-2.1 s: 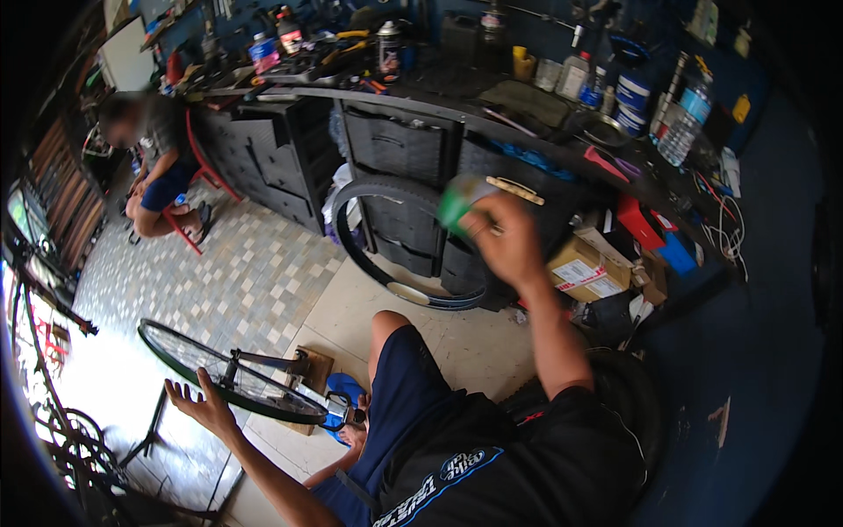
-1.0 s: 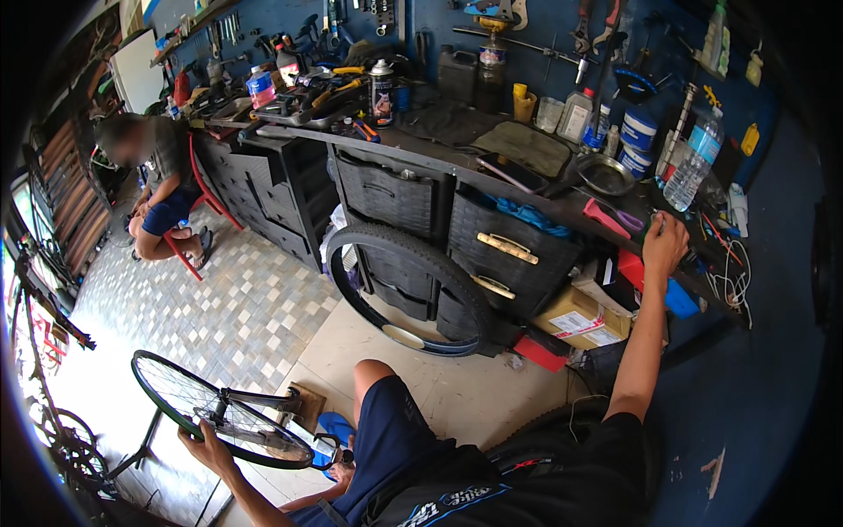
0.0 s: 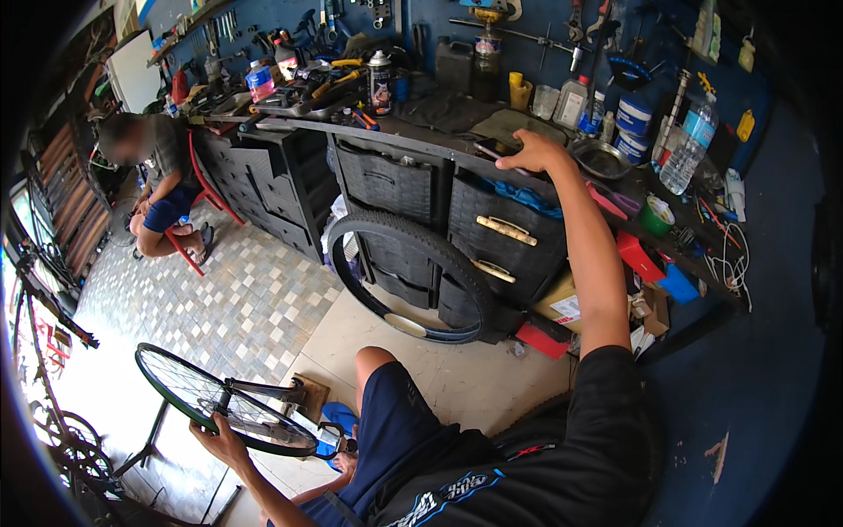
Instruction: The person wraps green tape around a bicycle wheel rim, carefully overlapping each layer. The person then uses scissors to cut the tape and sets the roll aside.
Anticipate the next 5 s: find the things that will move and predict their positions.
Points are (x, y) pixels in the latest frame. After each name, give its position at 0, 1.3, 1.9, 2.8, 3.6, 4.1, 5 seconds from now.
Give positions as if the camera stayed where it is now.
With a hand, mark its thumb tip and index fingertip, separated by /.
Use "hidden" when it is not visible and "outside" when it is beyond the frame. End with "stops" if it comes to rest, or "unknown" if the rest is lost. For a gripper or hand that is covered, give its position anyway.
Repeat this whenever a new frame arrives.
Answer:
bicycle wheel with green-taped rim: (225, 399) (230, 400) (227, 404) (208, 416) stops
purple-handled scissors: (622, 203) (622, 203) (622, 203) hidden (275, 400) (269, 370) (191, 395)
black smartphone: (506, 155) (676, 199) hidden hidden hidden hidden hidden
left hand: (211, 415)/(198, 413) (206, 413)/(192, 414) (206, 416)/(189, 420) (240, 424)/(217, 425) (207, 414)/(210, 417) (200, 428)/(205, 413) (242, 434)/(202, 428)
right hand: (499, 168)/(516, 132) (671, 207)/(688, 196) (604, 124)/(606, 117) (628, 142)/(625, 128) (279, 395)/(269, 383) (280, 380)/(281, 384) (196, 381)/(206, 409)

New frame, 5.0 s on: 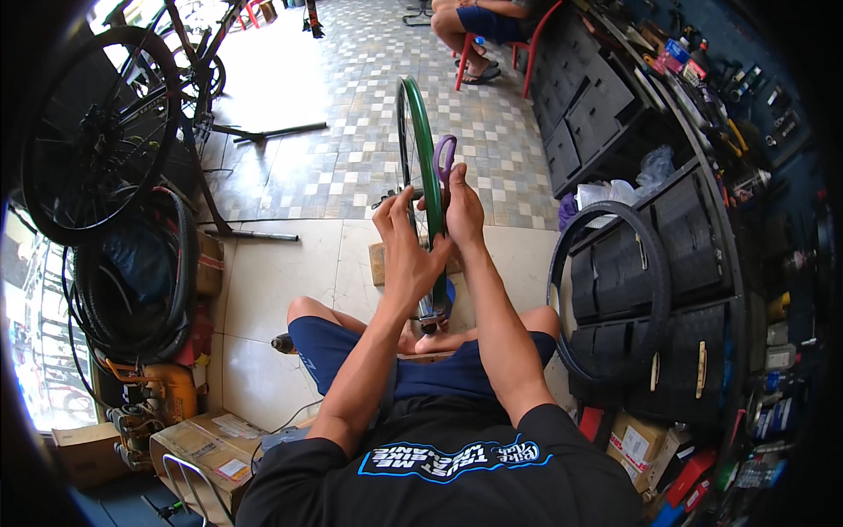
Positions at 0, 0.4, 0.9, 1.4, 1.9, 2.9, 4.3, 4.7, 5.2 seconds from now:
purple-handled scissors: (444, 166) (445, 180) (450, 222) (439, 217) (437, 228) (430, 204) (440, 197) (445, 200) (438, 171)
left hand: (433, 241)/(408, 194) (428, 197)/(396, 150) (425, 160)/(390, 126) (418, 128)/(421, 121) (419, 126)/(430, 132) (417, 156)/(435, 153) (434, 277)/(440, 264) (400, 179)/(406, 159) (415, 220)/(425, 196)
right hand: (461, 163)/(428, 186) (470, 180)/(431, 198) (467, 219)/(429, 227) (447, 237)/(450, 212) (440, 247)/(453, 210) (431, 220)/(442, 213) (438, 233)/(455, 224) (444, 236)/(458, 226) (439, 210)/(454, 198)

